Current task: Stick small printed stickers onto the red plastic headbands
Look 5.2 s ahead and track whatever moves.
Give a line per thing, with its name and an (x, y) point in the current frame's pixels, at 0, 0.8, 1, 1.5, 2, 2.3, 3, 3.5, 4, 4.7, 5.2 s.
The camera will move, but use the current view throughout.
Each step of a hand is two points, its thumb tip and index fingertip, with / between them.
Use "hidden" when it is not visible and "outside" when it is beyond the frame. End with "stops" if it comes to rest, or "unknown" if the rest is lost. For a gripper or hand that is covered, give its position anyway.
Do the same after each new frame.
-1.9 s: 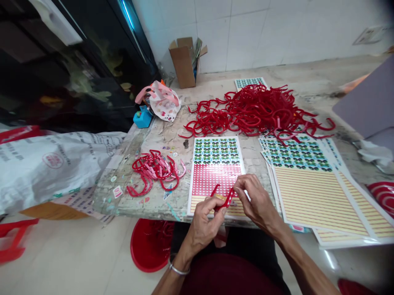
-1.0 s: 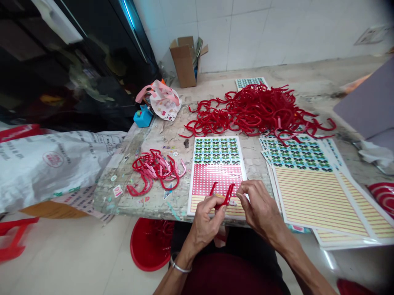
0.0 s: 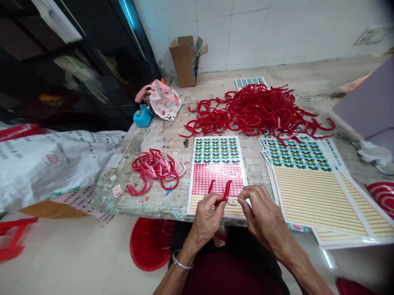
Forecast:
left hand: (224, 204)/(227, 203) (224, 202)/(226, 202) (224, 202)/(227, 200) (225, 202)/(228, 197) (226, 206)/(230, 203) (226, 205)/(230, 205) (221, 200)/(229, 210) (220, 198)/(229, 208) (229, 205)/(234, 202) stops
right hand: (242, 201)/(241, 202) (243, 203)/(243, 205) (244, 204)/(243, 206) (245, 201)/(244, 204) (242, 188)/(241, 191) (241, 187)/(240, 191) (239, 189)/(240, 192) (240, 189)/(240, 192) (249, 183)/(245, 177) (233, 194)/(231, 189) (235, 188)/(234, 188)

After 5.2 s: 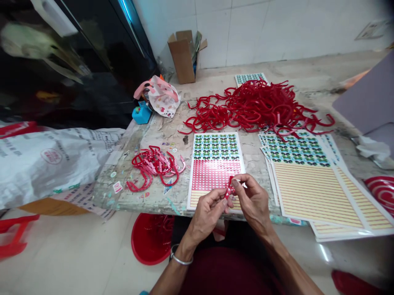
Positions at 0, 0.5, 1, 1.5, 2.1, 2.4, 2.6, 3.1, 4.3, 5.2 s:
red plastic headband: (230, 187) (232, 186) (232, 187) (233, 186) (232, 187) (231, 188) (231, 188) (231, 184) (229, 191) (196, 164)
red polka-dot sticker strip: (230, 189) (232, 188) (233, 187) (233, 187) (233, 188) (233, 189) (233, 190) (233, 184) (230, 192) (196, 164)
left hand: (228, 200)/(233, 194) (231, 199)/(236, 192) (232, 198)/(236, 189) (231, 197)/(236, 193) (230, 194)/(232, 197) (230, 192)/(232, 199) (230, 190)/(231, 202) (227, 190)/(227, 202) (225, 198)/(227, 204) (197, 173)/(199, 173)
right hand: (234, 182)/(234, 182) (238, 183)/(237, 183) (240, 187)/(239, 184) (240, 182)/(239, 180) (239, 184)/(238, 182) (238, 185)/(238, 184) (238, 185)/(238, 184) (240, 189)/(248, 172) (236, 183)/(232, 181) (242, 157)/(235, 159)

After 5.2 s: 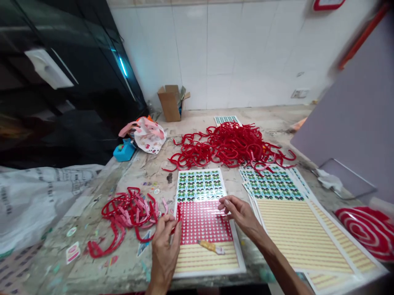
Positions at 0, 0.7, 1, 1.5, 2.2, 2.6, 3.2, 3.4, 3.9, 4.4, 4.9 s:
red plastic headband: (179, 212) (152, 192) (152, 192) (147, 193) hidden hidden hidden hidden hidden hidden hidden
red plastic headband: hidden hidden hidden hidden (201, 202) (201, 217) (176, 215) (170, 219) (173, 221) stops
small yellow craft knife: (211, 247) (211, 247) (211, 247) (211, 247) (211, 247) (211, 247) (203, 247) (200, 239) (194, 239) (189, 238) (184, 238)
bunch of red plastic headbands: (196, 156) (191, 151) (207, 149) (204, 173) (209, 181) stops
left hand: (180, 225)/(182, 223) (157, 200)/(156, 192) (157, 200)/(155, 191) (156, 202)/(156, 194) (198, 226)/(203, 221) (200, 235)/(204, 234) (172, 239)/(175, 237) (168, 243)/(171, 243) stops
right hand: (225, 202)/(220, 203) (181, 161)/(182, 146) (204, 154)/(206, 148) (210, 186)/(207, 185) (210, 208)/(211, 213) (203, 211)/(208, 216) (204, 249)/(205, 252) (198, 244)/(199, 245) (180, 239)/(182, 241) (180, 240)/(182, 242) (178, 244)/(181, 243)

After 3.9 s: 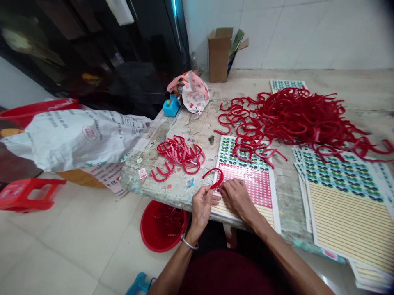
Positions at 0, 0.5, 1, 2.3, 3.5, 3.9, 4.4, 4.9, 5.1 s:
red plastic headband: (218, 173) (218, 173) (218, 173) (218, 173) (218, 172) (219, 173) (221, 173) (230, 172) (254, 167)
small yellow craft knife: (233, 192) (228, 191) (223, 189) (222, 189) (223, 190) (228, 188) (243, 187) (266, 185) (279, 184)
red polka-dot sticker strip: hidden hidden hidden hidden hidden (238, 199) (275, 188) (349, 218) (315, 204)
left hand: (214, 189)/(215, 188) (214, 189)/(215, 188) (214, 189)/(215, 188) (214, 190)/(215, 189) (214, 189)/(215, 189) (214, 190)/(215, 189) (216, 190)/(217, 188) (225, 187)/(226, 188) (245, 181)/(249, 181)
right hand: (222, 188)/(222, 190) (222, 189)/(223, 191) (220, 191)/(222, 191) (221, 191)/(223, 193) (221, 192)/(222, 192) (224, 189)/(227, 189) (292, 169)/(289, 169) (349, 170)/(351, 172) (272, 187)/(275, 185)

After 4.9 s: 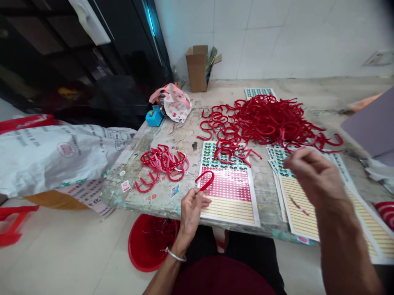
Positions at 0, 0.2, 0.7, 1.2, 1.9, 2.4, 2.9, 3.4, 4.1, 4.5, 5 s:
red plastic headband: (209, 175) (225, 169) (226, 164) (223, 158) (225, 170) (227, 178) (227, 178) (226, 178) (225, 179) stops
small yellow craft knife: (237, 183) (246, 181) (246, 180) hidden hidden (238, 195) stops
red polka-dot sticker strip: (297, 202) (273, 195) (228, 181) (233, 175) (248, 181) (237, 176) (238, 176) (238, 175) (269, 190) (256, 192) (246, 181)
left hand: (204, 190)/(206, 191) (218, 182)/(222, 182) (219, 179)/(223, 179) (220, 172)/(222, 172) (223, 186)/(224, 186) (228, 192)/(230, 193) (229, 192)/(232, 193) (227, 190)/(231, 191) (226, 188)/(229, 197) stops
right hand: (293, 163)/(295, 164) (239, 184)/(243, 182) (234, 182)/(243, 177) (235, 197)/(233, 192) (242, 184)/(240, 185) (232, 181)/(229, 182) (231, 182)/(229, 178) (230, 183)/(228, 177) (235, 185)/(230, 179) stops

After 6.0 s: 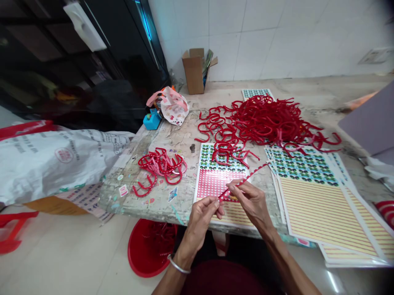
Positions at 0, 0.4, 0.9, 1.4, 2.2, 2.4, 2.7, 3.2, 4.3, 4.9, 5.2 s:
red polka-dot sticker strip: (249, 176) (246, 183) (244, 183) (247, 186) (247, 186) (244, 187) (244, 185) (238, 189) (234, 188) (231, 194) (231, 196)
left hand: (220, 201)/(225, 210) (225, 202)/(231, 211) (225, 206)/(228, 211) (225, 207)/(232, 206) (225, 212)/(232, 211) (226, 213)/(233, 213) (224, 216)/(233, 212) (226, 206)/(230, 217) (229, 212)/(232, 219) stops
right hand: (231, 189)/(227, 190) (230, 195)/(224, 196) (231, 193)/(225, 192) (238, 191)/(233, 191) (237, 191)/(231, 190) (236, 191)/(230, 190) (233, 192)/(226, 190) (227, 201)/(226, 185) (228, 200)/(230, 206) (228, 200)/(233, 206) (229, 198)/(235, 208)

